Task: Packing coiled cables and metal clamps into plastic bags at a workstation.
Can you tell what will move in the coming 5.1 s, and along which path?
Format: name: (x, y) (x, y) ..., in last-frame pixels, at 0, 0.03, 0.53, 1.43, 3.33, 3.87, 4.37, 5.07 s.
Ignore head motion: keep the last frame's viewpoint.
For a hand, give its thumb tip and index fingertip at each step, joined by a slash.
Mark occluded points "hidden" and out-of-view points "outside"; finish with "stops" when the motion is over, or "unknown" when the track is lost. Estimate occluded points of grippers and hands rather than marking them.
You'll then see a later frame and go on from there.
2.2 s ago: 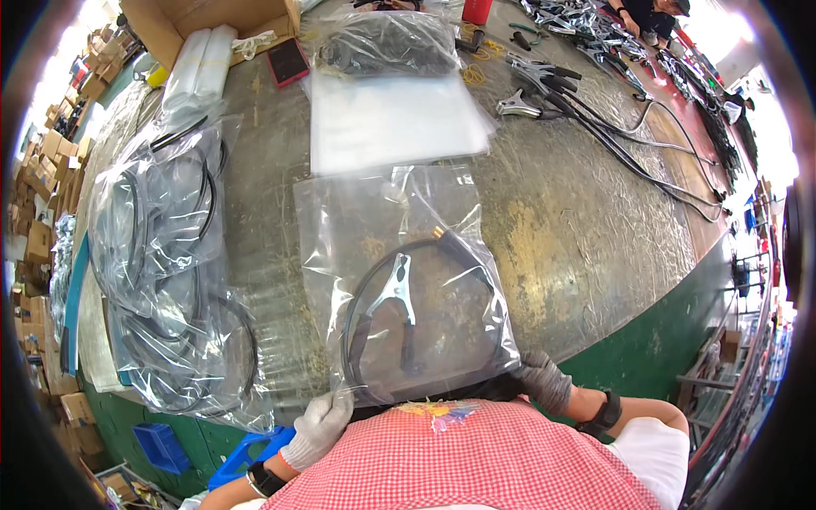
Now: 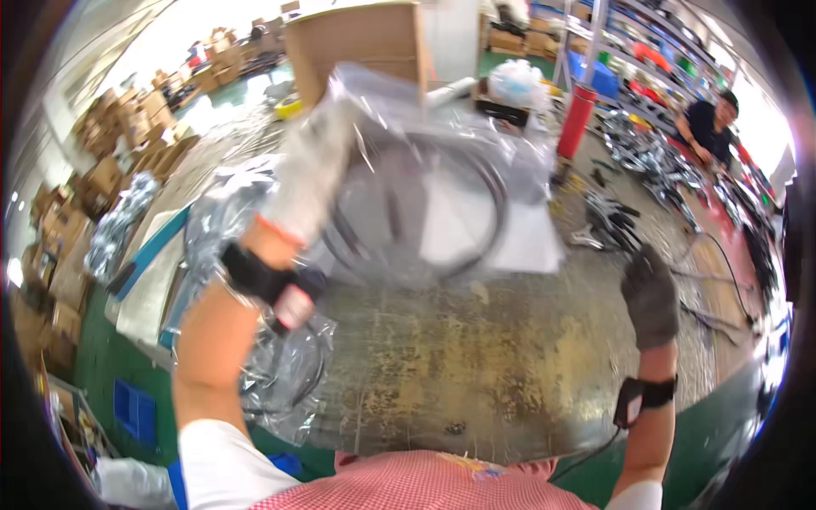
clear bag with coiled clamp cable: (414, 198) (375, 167) (265, 233) (274, 221) stops
black cable with metal clamp: hidden hidden hidden (647, 275) (500, 375) (476, 375) (484, 388) (486, 397)
left hand: (345, 150)/(342, 135) (317, 116)/(311, 103) (241, 214)/(244, 199) (409, 371)/(414, 337) (437, 433)/(421, 419) (433, 333)/(434, 307) (477, 395)/(499, 349) (488, 336)/(481, 307)
right hand: (650, 262)/(635, 244) (657, 268)/(643, 251) (599, 325)/(590, 324) (610, 259)/(619, 254) (564, 306)/(545, 310) (501, 351)/(499, 324) (491, 289)/(492, 259) (485, 278)/(486, 277)

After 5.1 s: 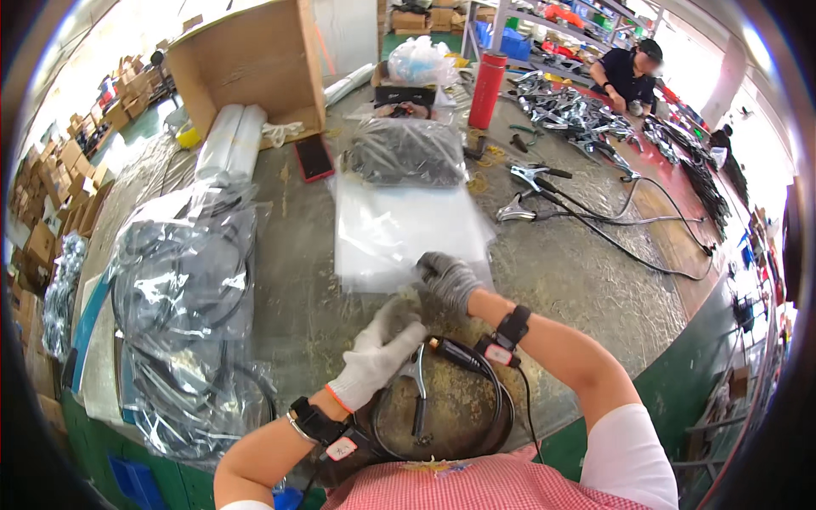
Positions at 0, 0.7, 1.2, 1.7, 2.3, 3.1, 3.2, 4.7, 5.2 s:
black cable with metal clamp: (444, 398) (444, 398) (444, 398) (444, 398) (435, 409) (430, 406) (432, 403) (425, 351) (282, 283)
clear plastic bag: (408, 236) (429, 250) (407, 260) (401, 301) (408, 359) (409, 353) (409, 353) (421, 352) (308, 246)
left hand: (431, 344)/(418, 312) (411, 315)/(412, 273) (333, 305)/(321, 294) (358, 347)/(370, 349) (362, 392)/(359, 373) (364, 384)/(356, 362) (362, 381)/(359, 361) (345, 428)/(350, 424) (132, 234)/(185, 195)
right hand: (417, 278)/(418, 275) (412, 301)/(408, 291) (476, 287)/(483, 274) (440, 355)/(431, 337) (477, 348)/(460, 356) (464, 359)/(451, 366) (472, 355)/(456, 361) (547, 387)/(545, 389) (574, 234)/(524, 233)

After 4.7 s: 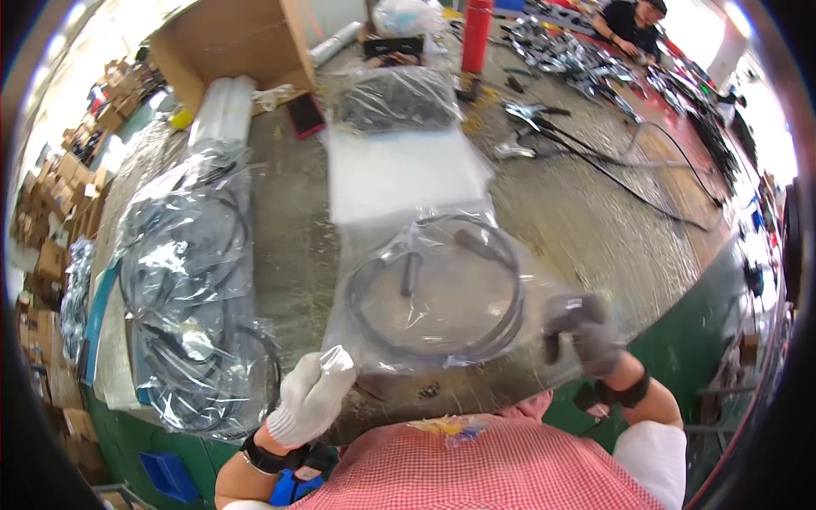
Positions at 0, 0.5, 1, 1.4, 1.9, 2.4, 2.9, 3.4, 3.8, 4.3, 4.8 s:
black cable with metal clamp: (433, 291) (254, 219) (174, 245) (190, 236) stops
clear plastic bag: (431, 293) (293, 180) (178, 241) (190, 230) stops
black cable with metal clamp: (606, 172) (606, 172) (606, 172) (606, 172) (615, 180) (520, 254) (466, 335) (455, 338) (437, 336) (430, 339) (450, 346)
left hand: (349, 379)/(356, 374) (107, 177)/(165, 136) (222, 226)/(221, 208) (364, 285)/(368, 252) (371, 284)/(373, 253) (357, 274)/(369, 283) (417, 262)/(438, 287) (431, 416)/(406, 396) (376, 389)/(378, 381) (348, 306)/(327, 277) (452, 319)/(430, 266)
right hand: (566, 335)/(563, 338) (593, 137)/(534, 139) (527, 348)/(507, 315) (554, 214)/(553, 204) (592, 171)/(597, 164) (535, 274)/(539, 268) (531, 254)/(533, 232) (492, 271)/(483, 251) (455, 254)/(452, 227) (473, 301)/(456, 279) (463, 306)/(456, 278)

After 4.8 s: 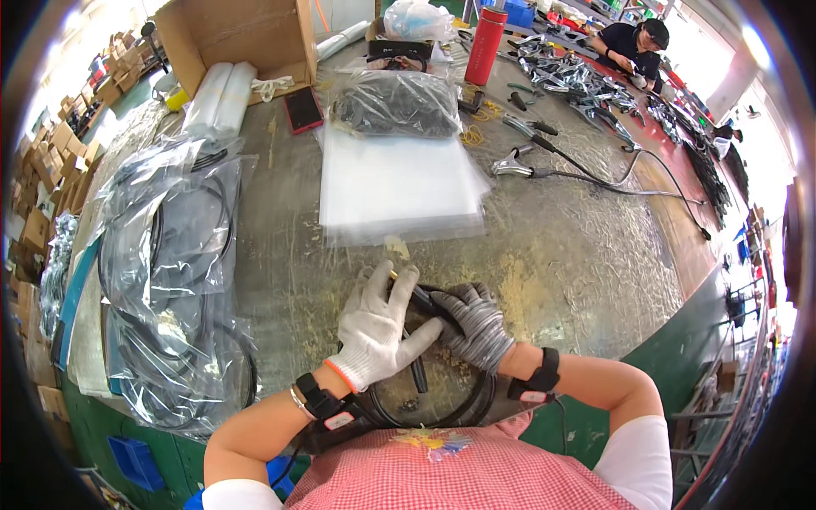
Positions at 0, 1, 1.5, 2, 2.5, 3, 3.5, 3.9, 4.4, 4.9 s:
black cable with metal clamp: (427, 357) (430, 354) (430, 354) (430, 354) (430, 354) (444, 366) (420, 366) (423, 292) (138, 201) (172, 218)
clear plastic bag: (400, 182) (398, 184) (398, 205) (395, 213) (387, 227) (401, 296) (400, 341) (423, 301) (208, 144) (174, 211)
left hand: (430, 330)/(410, 277) (401, 263)/(377, 240) (357, 242)/(335, 203) (312, 250)/(315, 255) (294, 249)/(306, 258) (370, 324)/(396, 324) (344, 443)/(344, 422) (320, 365)/(332, 359) (63, 141)/(116, 121) (280, 278)/(282, 272)
right hand: (441, 318)/(436, 290) (409, 226)/(414, 229) (420, 234)/(428, 229) (464, 241)/(466, 245) (452, 264)/(451, 263) (492, 310)/(468, 314) (492, 412)/(487, 407) (567, 302)/(542, 320) (575, 166)/(526, 150) (517, 266)/(509, 271)

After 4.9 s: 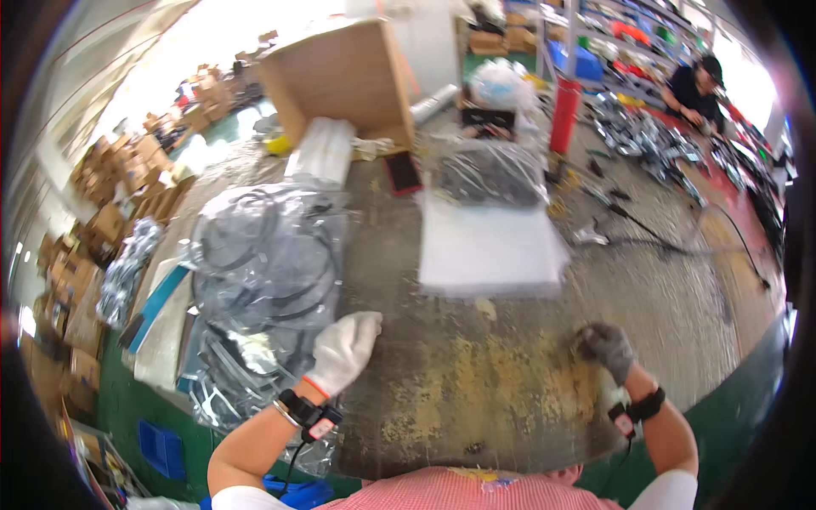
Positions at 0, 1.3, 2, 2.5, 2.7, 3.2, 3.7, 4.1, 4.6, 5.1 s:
black cable with metal clamp: (663, 244) (691, 346) (622, 322) (522, 328) (503, 335) (484, 390) (469, 401) (481, 412) stops
clear plastic bag: hidden hidden hidden (482, 250) (482, 250) (482, 250) (482, 250) (482, 250) (481, 254) (482, 313)
left hand: (369, 326)/(371, 321) (516, 362)/(516, 348) (457, 385)/(478, 350) (480, 380)/(483, 383) (479, 377)/(484, 371) (441, 452)/(424, 433) (486, 377)/(481, 334) (498, 401)/(510, 357) (493, 400)/(503, 354) (448, 326)/(413, 298)
right hand: (582, 328)/(575, 333) (519, 369)/(520, 358) (472, 374)/(477, 359) (602, 253)/(592, 267) (607, 256)/(596, 262) (514, 355)/(514, 328) (510, 378)/(511, 353) (499, 302)/(494, 273) (493, 295)/(497, 290) (512, 290)/(517, 290)

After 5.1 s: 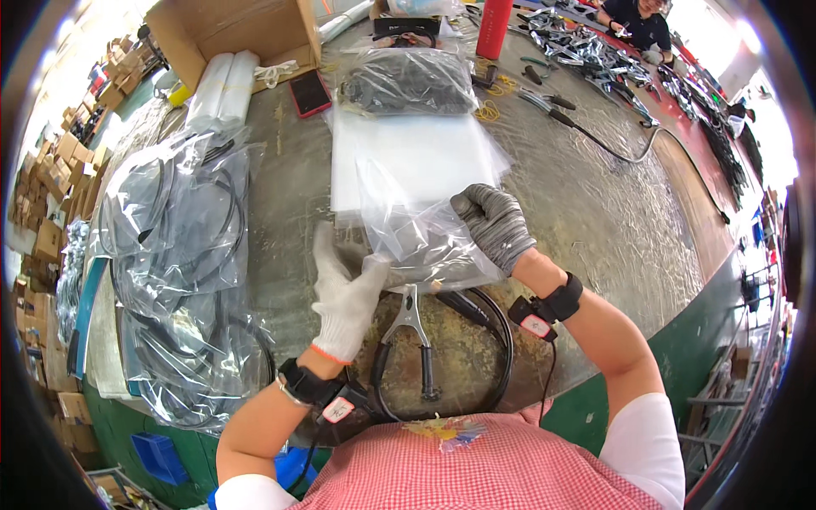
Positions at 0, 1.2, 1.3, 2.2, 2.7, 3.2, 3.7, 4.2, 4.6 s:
black cable with metal clamp: (440, 354) (439, 357) (439, 355) (446, 346) (475, 319) (299, 183) (170, 196) stops
clear plastic bag: (421, 236) (418, 281) (417, 282) (419, 292) (467, 314) (304, 149) (171, 190) stops
left hand: (382, 255)/(339, 227) (354, 349)/(363, 349) (349, 344)/(360, 347) (370, 369)/(380, 347) (341, 394)/(351, 378) (105, 140)/(160, 108) (212, 214)/(222, 226) (271, 297)/(267, 295) (523, 235)/(539, 207)
right hand: (454, 206)/(459, 206) (484, 302)/(468, 321) (483, 301)/(467, 320) (490, 323)/(481, 336) (559, 392)/(547, 384) (624, 76)/(582, 72) (557, 235)/(551, 234) (591, 172)/(591, 170) (591, 163)/(592, 157)

